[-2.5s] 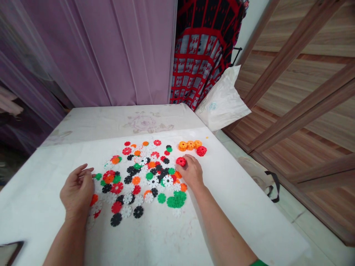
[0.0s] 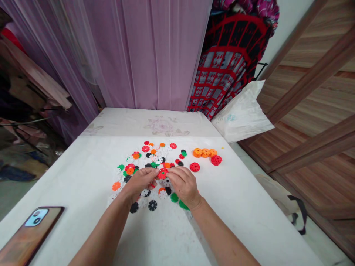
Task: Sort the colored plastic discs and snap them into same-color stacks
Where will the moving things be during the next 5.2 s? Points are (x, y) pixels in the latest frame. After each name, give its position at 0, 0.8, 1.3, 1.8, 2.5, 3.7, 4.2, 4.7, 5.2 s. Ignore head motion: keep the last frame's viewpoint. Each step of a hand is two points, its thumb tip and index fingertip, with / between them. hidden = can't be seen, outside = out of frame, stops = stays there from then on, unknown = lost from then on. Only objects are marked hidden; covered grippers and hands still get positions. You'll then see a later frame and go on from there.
red plastic disc: (162, 174) (176, 173) (197, 165) stops
left hand: (163, 170)/(159, 177) (167, 173)/(164, 177) (111, 162)/(109, 155) (114, 162)/(112, 155) (114, 161)/(112, 156) (114, 163)/(114, 157) (114, 163)/(115, 157) (123, 163)/(123, 158) (126, 163)/(127, 158)
right hand: (172, 177)/(164, 175) (177, 176)/(177, 168) (197, 168)/(199, 163) (195, 169)/(197, 164) (200, 166)/(200, 163) (175, 163)/(170, 161) (178, 168)/(172, 166) (162, 170)/(163, 164) (165, 167)/(162, 163)

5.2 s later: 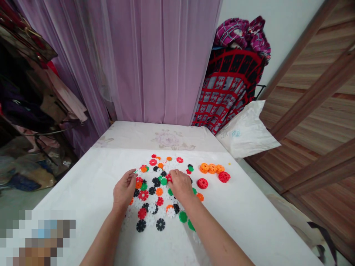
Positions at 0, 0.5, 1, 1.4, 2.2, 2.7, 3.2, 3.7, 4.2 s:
red plastic disc: (169, 178) (205, 174) (204, 182) (204, 182) (204, 182) hidden hidden hidden hidden
red plastic disc: hidden (183, 186) (183, 186) (182, 185) (213, 180) (205, 180) (204, 183) stops
right hand: (172, 181)/(169, 178) (207, 172)/(204, 172) (184, 182)/(181, 180) (182, 188)/(182, 184) (210, 183)/(219, 171) (204, 185)/(209, 171) (204, 186)/(208, 172) stops

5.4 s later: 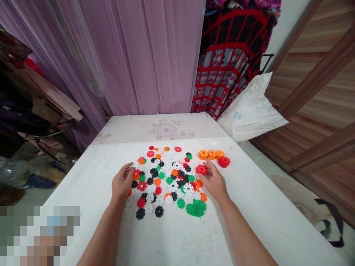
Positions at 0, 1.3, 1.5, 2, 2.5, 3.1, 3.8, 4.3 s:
red plastic disc: (150, 154) (150, 152) (166, 152) (202, 168) stops
right hand: (200, 173)/(205, 160) (149, 154)/(148, 146) (164, 156)/(165, 144) (201, 171)/(204, 158) (201, 172)/(202, 159) (198, 172)/(201, 158) (198, 171)/(201, 159) (195, 169)/(196, 160)

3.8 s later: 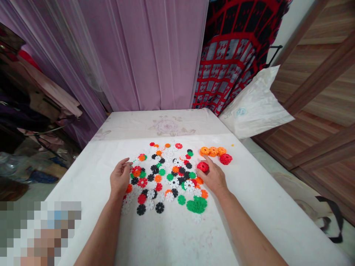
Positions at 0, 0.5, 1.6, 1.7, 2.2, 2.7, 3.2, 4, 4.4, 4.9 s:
red plastic disc: (137, 171) (137, 171) (137, 171) (137, 171) (137, 171) (137, 171) (138, 171) (167, 162) (205, 167) (203, 166)
right hand: (199, 168)/(202, 156) (197, 166)/(197, 157) (156, 180)/(151, 176) (159, 176)/(156, 173) (144, 202)/(140, 196) (174, 177)/(168, 174) (146, 174)/(141, 174) (169, 167)/(168, 155) (206, 171)/(211, 155) (204, 170)/(207, 155)

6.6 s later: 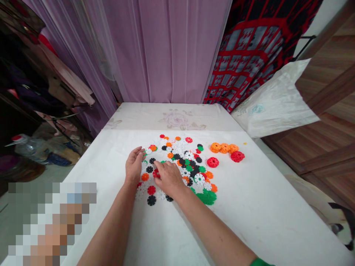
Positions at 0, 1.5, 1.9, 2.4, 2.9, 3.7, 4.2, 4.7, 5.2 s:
red plastic disc: (156, 174) (215, 159) stops
left hand: (143, 151)/(141, 148) (143, 152)/(141, 148) (143, 152)/(142, 148) (143, 152)/(142, 148) (149, 153)/(148, 149) (162, 163)/(165, 159) (156, 157)/(158, 154) (154, 158)/(153, 150) (158, 157)/(160, 153)
right hand: (157, 177)/(154, 167) (213, 163)/(221, 149) (214, 163)/(219, 149) (203, 164)/(198, 157) (168, 170)/(165, 164) (196, 176)/(189, 176) (195, 176)/(187, 175) stops

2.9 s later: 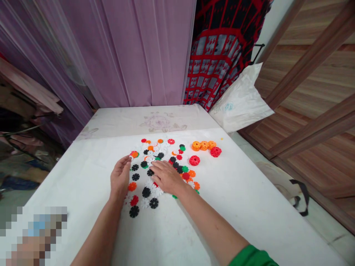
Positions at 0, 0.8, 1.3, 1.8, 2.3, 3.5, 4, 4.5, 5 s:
red plastic disc: (134, 154) (134, 154) (134, 154) (134, 154) (134, 154) (141, 158) (138, 156) (167, 167) (167, 167)
left hand: (130, 162)/(129, 158) (144, 170)/(148, 165) (137, 165)/(140, 161) (136, 166)/(135, 157) (140, 164)/(143, 160) (140, 160)/(142, 160) (139, 156)/(138, 157) (153, 156)/(155, 154) (116, 162)/(118, 160)
right hand: (151, 177)/(148, 170) (179, 178)/(173, 179) (178, 178)/(170, 178) (174, 180)/(169, 177) (176, 178)/(171, 178) (177, 178)/(171, 178) (176, 178)/(171, 178) (183, 172)/(176, 170) (172, 141)/(170, 138)

